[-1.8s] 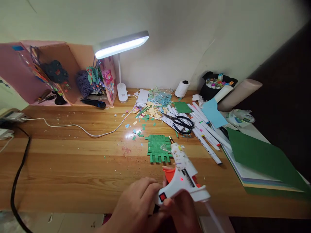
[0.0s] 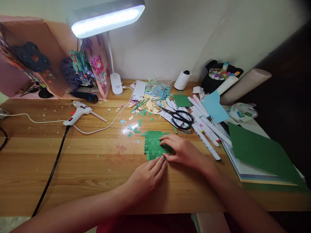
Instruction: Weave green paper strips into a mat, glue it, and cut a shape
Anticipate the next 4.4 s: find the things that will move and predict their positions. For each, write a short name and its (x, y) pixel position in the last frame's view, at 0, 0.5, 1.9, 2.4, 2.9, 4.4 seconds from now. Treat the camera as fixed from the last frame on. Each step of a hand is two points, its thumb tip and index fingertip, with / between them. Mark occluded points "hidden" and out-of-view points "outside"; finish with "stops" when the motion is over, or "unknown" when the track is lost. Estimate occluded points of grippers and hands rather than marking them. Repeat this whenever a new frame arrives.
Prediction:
right hand: (165, 153)/(160, 147) (164, 153)/(159, 148) (154, 152)/(154, 155) (165, 150)/(166, 152) (166, 146)/(166, 150) (161, 151)/(162, 154)

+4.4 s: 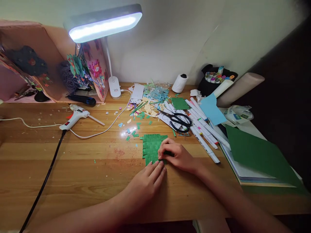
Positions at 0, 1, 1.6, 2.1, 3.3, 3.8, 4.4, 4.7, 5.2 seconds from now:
white hot glue gun: (78, 115) (78, 115) (78, 115) (78, 115) (198, 174) (187, 152) (184, 148) (185, 149) (187, 149)
right hand: (160, 155)/(161, 158) (179, 153)/(177, 147) (159, 157)/(159, 158) (194, 130)/(197, 127) (187, 184)/(175, 169) (177, 157)/(170, 151) (174, 155)/(167, 151) (176, 154)/(171, 147) (179, 154)/(172, 149)

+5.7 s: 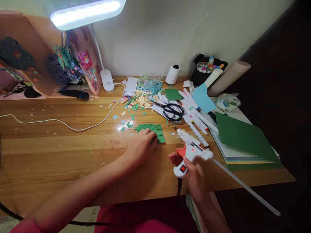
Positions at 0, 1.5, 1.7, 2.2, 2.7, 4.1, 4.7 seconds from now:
white hot glue gun: (191, 151) (180, 159) (180, 159) (186, 161) (194, 165) (49, 112) (53, 112)
woven green paper mat: (153, 131) (152, 132) (153, 132) (153, 131) (154, 133) (149, 138) (149, 137)
left hand: (156, 139)/(156, 140) (155, 138)/(154, 141) (156, 139)/(155, 142) (157, 142)/(157, 144) (156, 143)/(156, 141) (71, 123)/(68, 125) (142, 131)/(141, 124)
right hand: (181, 156)/(176, 153) (176, 166)/(173, 174) (176, 166)/(172, 174) (182, 168)/(175, 178) (187, 170)/(177, 166) (165, 131)/(158, 130) (164, 145)/(159, 147)

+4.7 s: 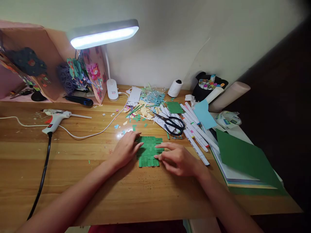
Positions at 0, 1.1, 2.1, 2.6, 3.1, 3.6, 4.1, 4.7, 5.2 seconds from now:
left hand: (143, 144)/(142, 136) (144, 149)/(143, 138) (142, 151)/(142, 151) (141, 156)/(141, 155) (143, 156)/(140, 159) (144, 158)/(141, 158) (145, 158)/(143, 159) (144, 158)/(139, 161) (144, 158)/(142, 160)
right hand: (164, 161)/(158, 162) (164, 165)/(153, 159) (155, 156)/(157, 153) (155, 157)/(160, 158) (155, 158)/(154, 155) (154, 157)/(153, 153) (153, 159)/(150, 153) (153, 158)/(151, 153) (152, 160)/(150, 155)

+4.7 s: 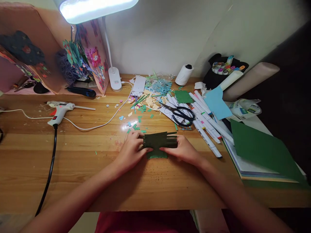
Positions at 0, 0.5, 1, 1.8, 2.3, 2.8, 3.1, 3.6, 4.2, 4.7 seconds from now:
woven green paper mat: (157, 142) (157, 145) (157, 144) (157, 136) (140, 120) (146, 126) (141, 122) (152, 132) (140, 119) (141, 125)
left hand: (151, 150)/(146, 153) (151, 149)/(149, 152) (153, 148)/(152, 150) (155, 145)/(155, 147) (142, 129)/(142, 129) (148, 135)/(149, 135) (144, 130)/(144, 132) (151, 141)/(152, 139) (138, 128)/(143, 127) (140, 137)/(153, 130)
right hand: (161, 149)/(158, 145) (159, 152)/(157, 147) (160, 150)/(160, 148) (159, 150)/(157, 144) (160, 153)/(159, 150) (158, 149)/(157, 150) (162, 144)/(161, 147) (151, 152)/(149, 149) (177, 127)/(178, 126) (155, 146)/(156, 143)

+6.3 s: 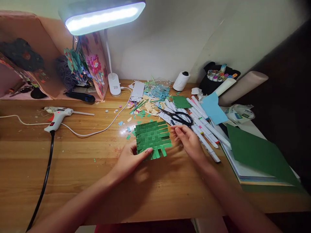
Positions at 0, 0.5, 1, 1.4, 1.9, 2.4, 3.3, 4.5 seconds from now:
woven green paper mat: (152, 138) (151, 143) (147, 140) (146, 139) (148, 139) (148, 142) (149, 148) (150, 152)
left hand: (155, 149)/(155, 147) (158, 154)/(157, 149) (153, 148)/(149, 142) (150, 147)/(149, 141) (154, 148)/(150, 141) (156, 151)/(153, 142) (158, 161)/(159, 143) (148, 148)/(145, 131)
right hand: (173, 131)/(170, 130) (156, 153)/(152, 151) (175, 131)/(173, 136) (182, 127)/(180, 132) (161, 147)/(159, 151) (157, 154)/(153, 150) (169, 152)/(166, 154) (174, 137)/(173, 135)

